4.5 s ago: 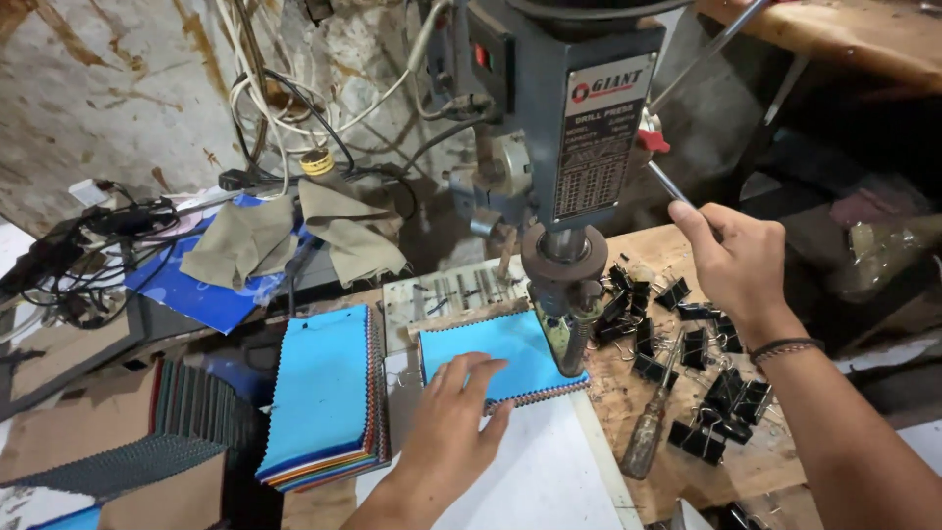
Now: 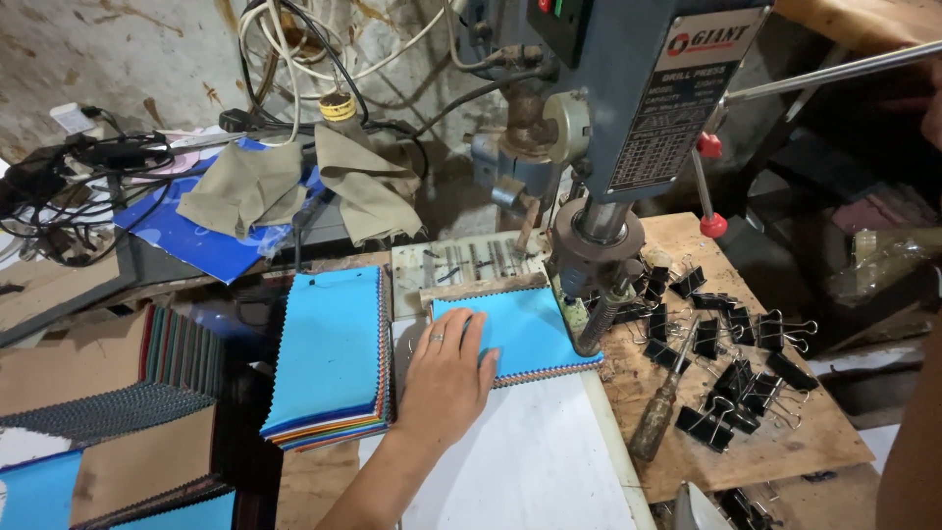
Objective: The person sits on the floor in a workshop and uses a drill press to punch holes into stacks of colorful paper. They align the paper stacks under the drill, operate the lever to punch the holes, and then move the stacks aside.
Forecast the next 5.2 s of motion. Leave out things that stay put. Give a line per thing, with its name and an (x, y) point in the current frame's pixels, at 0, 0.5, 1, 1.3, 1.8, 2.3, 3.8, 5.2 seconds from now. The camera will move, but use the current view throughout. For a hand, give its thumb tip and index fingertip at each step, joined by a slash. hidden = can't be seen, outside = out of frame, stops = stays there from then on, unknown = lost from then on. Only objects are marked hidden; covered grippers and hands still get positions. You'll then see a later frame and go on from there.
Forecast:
clipped swatch stack with blue and green faces: (512, 336) (514, 337) (514, 338) (514, 336) (513, 335) (514, 332) outside outside
three-spoke drill press lever with red knobs: hidden hidden hidden (721, 109) (759, 138) (750, 145) (722, 126) (722, 126)
screwdriver with worn brown handle: (659, 403) (659, 403) (659, 403) (659, 403) (659, 403) (659, 403) (830, 505) outside
left hand: (495, 351)/(482, 317) (496, 352)/(482, 319) (496, 352)/(482, 318) (495, 352)/(482, 318) (498, 350)/(485, 317) (496, 349)/(482, 315) outside/(553, 512) (606, 507)/(591, 474)

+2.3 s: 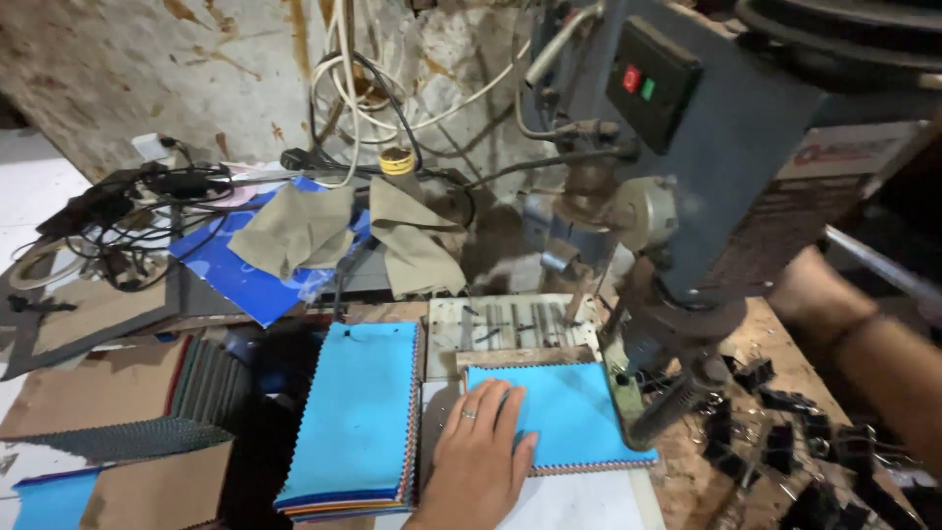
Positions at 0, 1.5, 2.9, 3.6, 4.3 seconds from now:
clipped swatch stack with blue and green faces: (556, 417) outside outside outside outside
three-spoke drill press lever with red knobs: (854, 250) (906, 311) stops
screwdriver with worn brown handle: (739, 498) outside outside outside outside
left hand: (536, 434)/(522, 391) outside outside outside outside
right hand: (729, 275)/(741, 296) outside outside outside outside

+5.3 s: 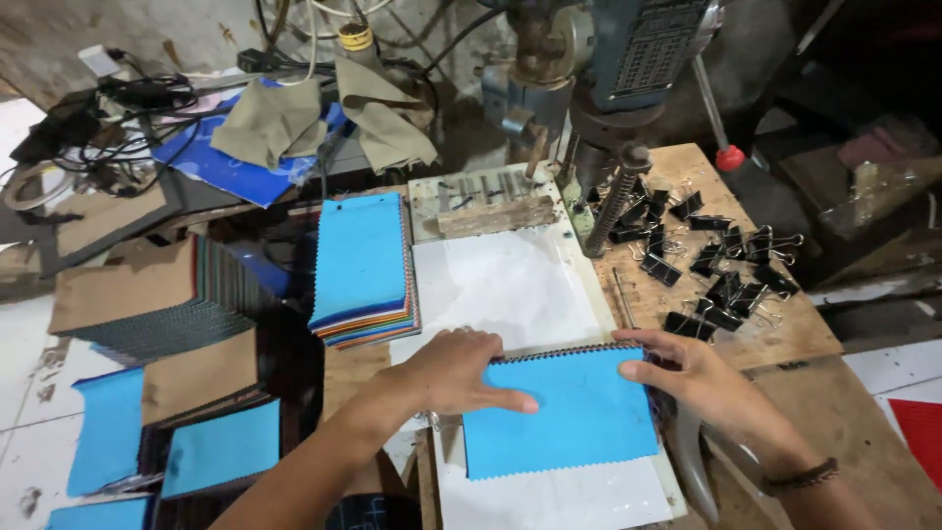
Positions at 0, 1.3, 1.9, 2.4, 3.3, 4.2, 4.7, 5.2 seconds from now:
clipped swatch stack with blue and green faces: (556, 411) (554, 328) (547, 418) (553, 417) (555, 417) (546, 421) (536, 417) (532, 285)
left hand: (534, 409)/(483, 375) (468, 368)/(482, 343) outside/(483, 488) (476, 491)/(460, 449) (474, 370)/(457, 399) (479, 494)/(472, 464) (463, 500)/(459, 462) (473, 345)/(467, 317)
right hand: (621, 364)/(609, 334) (638, 362)/(637, 315) (642, 474)/(634, 434) (644, 474)/(645, 446) outside/(486, 501) (638, 472)/(637, 433) (629, 460)/(630, 431) (606, 316)/(606, 292)

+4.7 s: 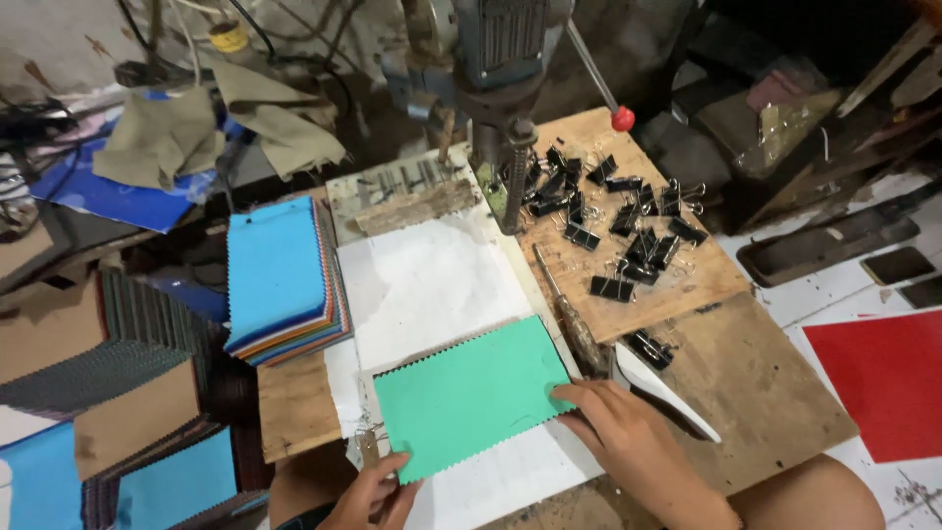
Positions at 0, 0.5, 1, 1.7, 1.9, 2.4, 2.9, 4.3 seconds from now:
clipped swatch stack with blue and green faces: (474, 396) (451, 271) (448, 238) stops
three-spoke drill press lever with red knobs: (577, 32) (577, 32) (577, 32) (577, 32) (577, 32) (577, 32) (577, 32) outside
left hand: (417, 487)/(410, 452) (405, 337)/(394, 311) (402, 302)/(391, 272) (399, 297)/(389, 271) (402, 296)/(389, 270) (403, 298)/(391, 270) (463, 275)/(424, 225) (475, 278)/(458, 215)
right hand: (559, 421)/(556, 394) (529, 288)/(525, 264) (527, 252)/(531, 239) (522, 254)/(525, 237) (522, 255)/(525, 237) (525, 253)/(528, 233) (525, 253)/(524, 234) outside

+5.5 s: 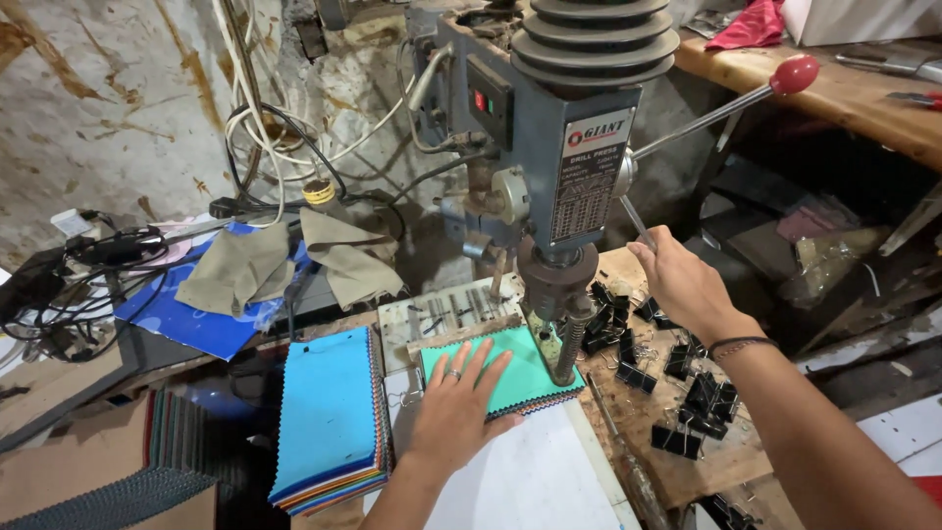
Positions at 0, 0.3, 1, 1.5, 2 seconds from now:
left hand: (524, 417)/(507, 352) (524, 418)/(507, 353) (524, 416)/(507, 352) (523, 417)/(507, 354) (654, 255)/(670, 186)
right hand: (632, 244)/(646, 251) (631, 241)/(643, 232) (624, 252)/(636, 210) (617, 246)/(632, 222) (599, 253)/(628, 230)

